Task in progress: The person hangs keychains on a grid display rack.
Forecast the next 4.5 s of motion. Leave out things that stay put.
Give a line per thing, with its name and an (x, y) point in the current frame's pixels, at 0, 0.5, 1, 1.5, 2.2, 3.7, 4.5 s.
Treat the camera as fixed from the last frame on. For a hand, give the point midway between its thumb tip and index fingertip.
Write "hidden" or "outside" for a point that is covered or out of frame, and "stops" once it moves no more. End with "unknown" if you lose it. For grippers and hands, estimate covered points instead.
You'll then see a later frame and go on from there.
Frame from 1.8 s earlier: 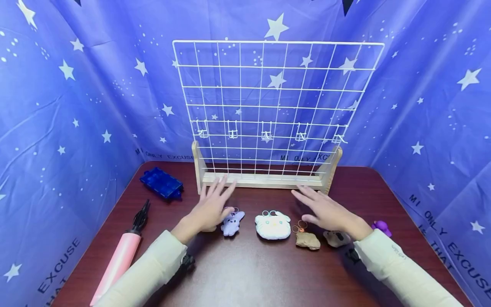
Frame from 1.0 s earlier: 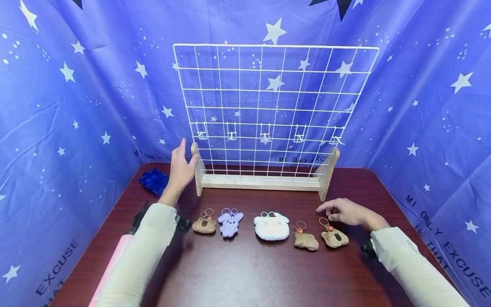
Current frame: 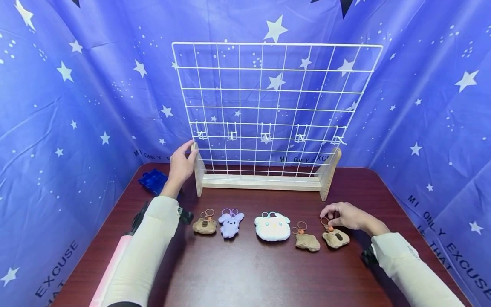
brown capybara plush keychain: (335, 239) (335, 239) (332, 233) (324, 211) (336, 168) (332, 160) (332, 160)
right hand: (330, 223) (332, 220) (336, 211) (335, 192) (353, 150) (348, 156) (319, 207)

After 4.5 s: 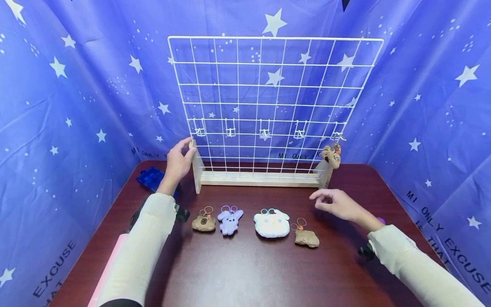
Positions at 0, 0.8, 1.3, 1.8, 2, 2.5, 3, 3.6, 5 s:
brown capybara plush keychain: (307, 238) (307, 238) (307, 238) (306, 238) (306, 237) (304, 219) (304, 203) (299, 193) (295, 158)
right hand: (318, 203) (305, 222) (308, 223) (308, 221) (310, 216) (313, 204) (312, 190) (309, 176) (306, 139)

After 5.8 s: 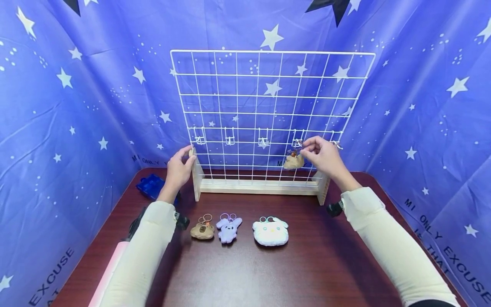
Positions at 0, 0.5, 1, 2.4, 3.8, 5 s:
white puppy plush keychain: (270, 233) (270, 233) (270, 233) (270, 233) (272, 233) (270, 203)
right hand: (306, 149) (303, 166) (295, 187) (276, 221) (277, 210) (277, 187)

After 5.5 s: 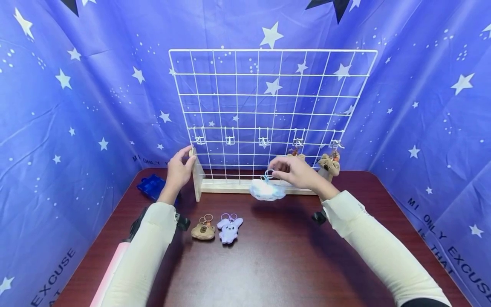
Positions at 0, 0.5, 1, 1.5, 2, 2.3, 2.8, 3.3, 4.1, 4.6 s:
white puppy plush keychain: (268, 190) (266, 171) (261, 170) (260, 168) (262, 165) stops
left hand: (196, 150) (196, 150) (195, 150) (195, 150) (195, 150) (192, 149) (186, 171) (208, 210) (211, 218) (211, 219)
right hand: (274, 172) (273, 151) (271, 147) (270, 144) (273, 143) (278, 151) (313, 167) (346, 159) (342, 156) (341, 157)

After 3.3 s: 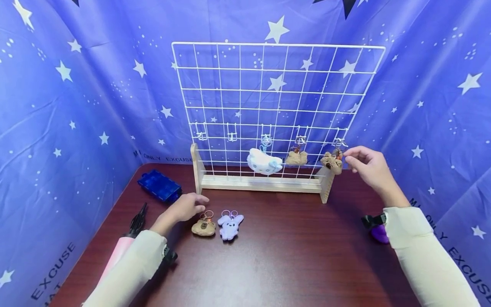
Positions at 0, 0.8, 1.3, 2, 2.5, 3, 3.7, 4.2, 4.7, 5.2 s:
brown capybara plush keychain: (203, 228) (203, 228) (203, 228) (204, 227) (206, 222) (220, 199) (221, 188) (228, 172) (230, 161) (232, 162)
left hand: (209, 206) (212, 214) (211, 215) (212, 212) (215, 205) (217, 190) (224, 170) (230, 153) (233, 143) (233, 142)

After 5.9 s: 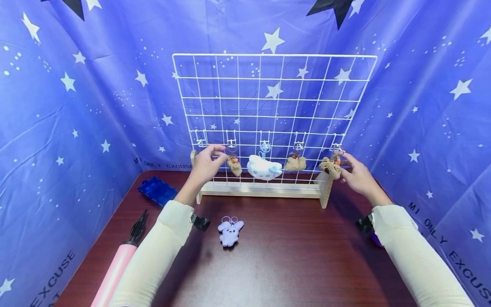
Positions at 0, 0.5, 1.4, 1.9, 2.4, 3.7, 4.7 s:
purple bunny plush keychain: (229, 234) (229, 234) (229, 234) (229, 233) (230, 233) (226, 229) (213, 204)
left hand: (229, 152) (223, 179) (229, 219) (228, 220) (227, 221) (223, 212) (215, 192)

